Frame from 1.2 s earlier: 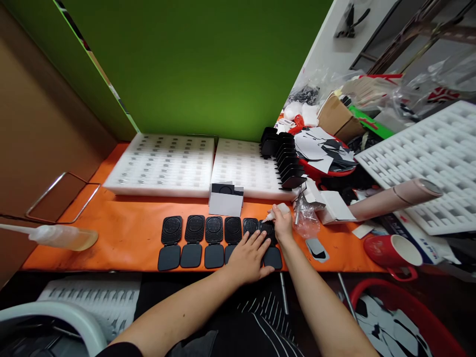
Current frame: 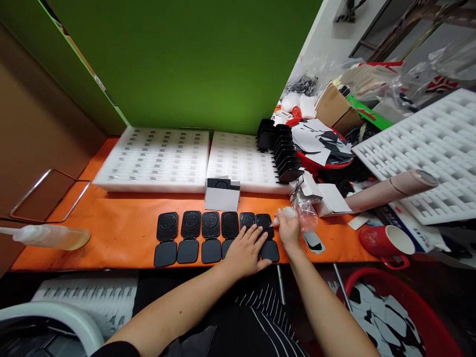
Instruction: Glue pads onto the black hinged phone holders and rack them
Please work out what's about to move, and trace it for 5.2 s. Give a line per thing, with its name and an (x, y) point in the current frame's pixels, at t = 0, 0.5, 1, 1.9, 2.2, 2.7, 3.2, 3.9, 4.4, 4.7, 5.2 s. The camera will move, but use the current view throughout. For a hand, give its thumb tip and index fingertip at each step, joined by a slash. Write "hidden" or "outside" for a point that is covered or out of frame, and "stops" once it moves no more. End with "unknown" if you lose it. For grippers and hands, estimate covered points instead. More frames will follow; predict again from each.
small white glue bottle: (285, 215) (281, 215) (267, 214) (260, 204) (249, 211) (240, 204) (238, 203) (226, 203) (216, 200) (206, 208) (201, 202)
right hand: (279, 209)/(280, 213) (279, 208)/(275, 213) (260, 210)/(263, 211) (255, 198)/(258, 200) (243, 206)/(244, 211) (236, 198)/(236, 202) (233, 197)/(233, 202) (220, 200)/(224, 202) (209, 198)/(215, 197) (198, 206)/(202, 206) (195, 197)/(200, 199)

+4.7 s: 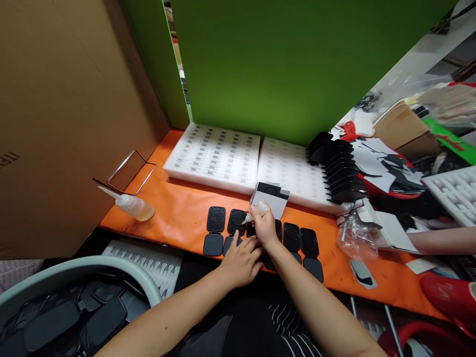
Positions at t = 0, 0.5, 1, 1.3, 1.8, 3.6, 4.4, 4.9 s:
small white glue bottle: (258, 210) (255, 204) (252, 200) (244, 205) (234, 205) (331, 218) hidden hidden
left hand: (264, 264)/(266, 248) (264, 265)/(266, 248) (264, 266)/(266, 247) (241, 259)/(244, 247) (217, 253)/(225, 239) (226, 210)/(229, 205) (233, 150)/(235, 151) (232, 150)/(232, 152)
right hand: (252, 206)/(253, 207) (251, 198)/(252, 200) (246, 195)/(249, 196) (236, 201)/(239, 202) (226, 205)/(229, 206) (337, 210)/(334, 213) (258, 153)/(252, 155) (241, 144)/(238, 147)

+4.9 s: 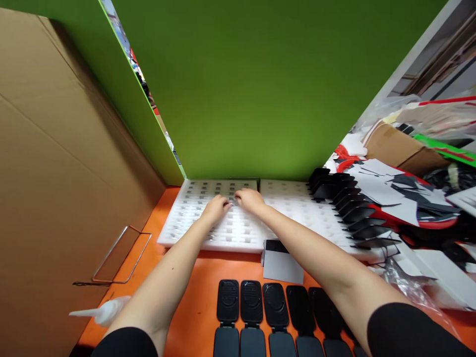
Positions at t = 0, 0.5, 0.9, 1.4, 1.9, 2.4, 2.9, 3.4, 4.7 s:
silver metal ring: hidden (225, 219) (231, 295) (230, 292) stops
silver metal ring: hidden hidden (253, 272) (254, 292) (251, 290) stops
left hand: (230, 205)/(231, 205) (217, 213)/(220, 218) (226, 285)/(229, 289) (226, 283)/(229, 281) (226, 286)/(229, 285) (241, 313)/(246, 298) (198, 230)/(201, 228) (211, 232)/(211, 235) (291, 298)/(294, 298)
right hand: (238, 197)/(236, 198) (234, 199)/(232, 200) (257, 263)/(260, 271) (259, 285)/(261, 293) (253, 282)/(255, 289) (246, 269)/(242, 269) (209, 235)/(207, 237) (272, 259)/(276, 263) (309, 297)/(307, 301)

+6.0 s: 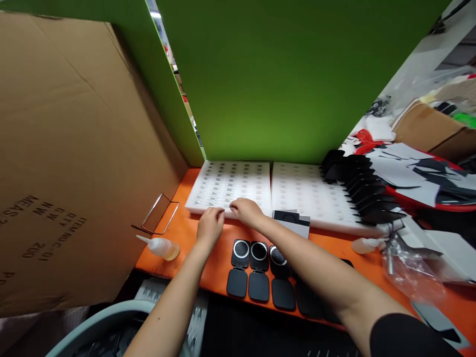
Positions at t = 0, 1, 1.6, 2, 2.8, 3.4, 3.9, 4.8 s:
silver metal ring: hidden (237, 198) (328, 302) (355, 283) (352, 272) hidden hidden hidden
left hand: (223, 213)/(226, 211) (233, 197)/(232, 194) (319, 288)/(322, 291) (338, 295)/(340, 286) (365, 316)/(358, 287) (381, 294)/(372, 268) (383, 293)/(375, 278) (312, 271)/(318, 262)
right hand: (233, 209)/(230, 212) (332, 251)/(328, 255) (336, 262)/(329, 262) (362, 280)/(353, 276) (368, 272)/(363, 252) (405, 309)/(374, 275) (408, 311)/(384, 280) (319, 250)/(313, 241)

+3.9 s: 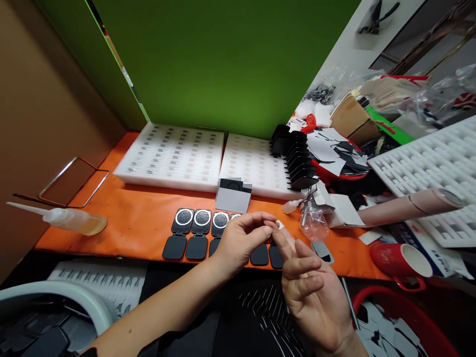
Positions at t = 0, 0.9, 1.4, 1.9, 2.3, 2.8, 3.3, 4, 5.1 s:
stack of black and white adhesive sheets: (234, 195) (234, 195) (234, 195) (233, 193) (232, 195) (232, 195) (232, 195) (236, 193) (235, 170)
left hand: (275, 229)/(275, 220) (239, 227)/(247, 220) (236, 212)/(236, 207) (237, 200)/(236, 198) (229, 203)/(232, 203) (224, 205)/(227, 203) (226, 205)/(228, 204) (220, 205)/(221, 199) (199, 188)/(205, 174)
right hand: (294, 242)/(285, 223) (250, 210)/(247, 204) (244, 201)/(250, 191) (248, 200)/(248, 195) (246, 201)/(246, 199) (247, 197)/(243, 194) (245, 199)/(247, 193) (246, 200)/(243, 191) (241, 173)/(243, 172)

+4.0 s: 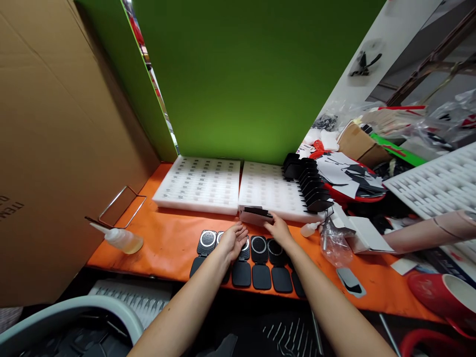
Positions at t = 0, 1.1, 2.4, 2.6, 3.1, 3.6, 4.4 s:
stack of black and white adhesive sheets: (255, 216) (255, 195) (235, 188) (240, 189) stops
black die-cut adhesive sheet: hidden hidden hidden hidden hidden (221, 181) (234, 219)
left hand: (242, 227)/(242, 222) (223, 211)/(227, 198) (234, 180)/(234, 184) (225, 181)/(226, 184) (237, 181)/(235, 186) (219, 183)/(216, 192) (239, 207)/(233, 220)
right hand: (265, 222)/(262, 213) (261, 198)/(262, 196) (265, 209)/(263, 215) (272, 214)/(268, 219) (263, 225)/(257, 229) (262, 220)/(256, 221) (240, 215)/(232, 209)

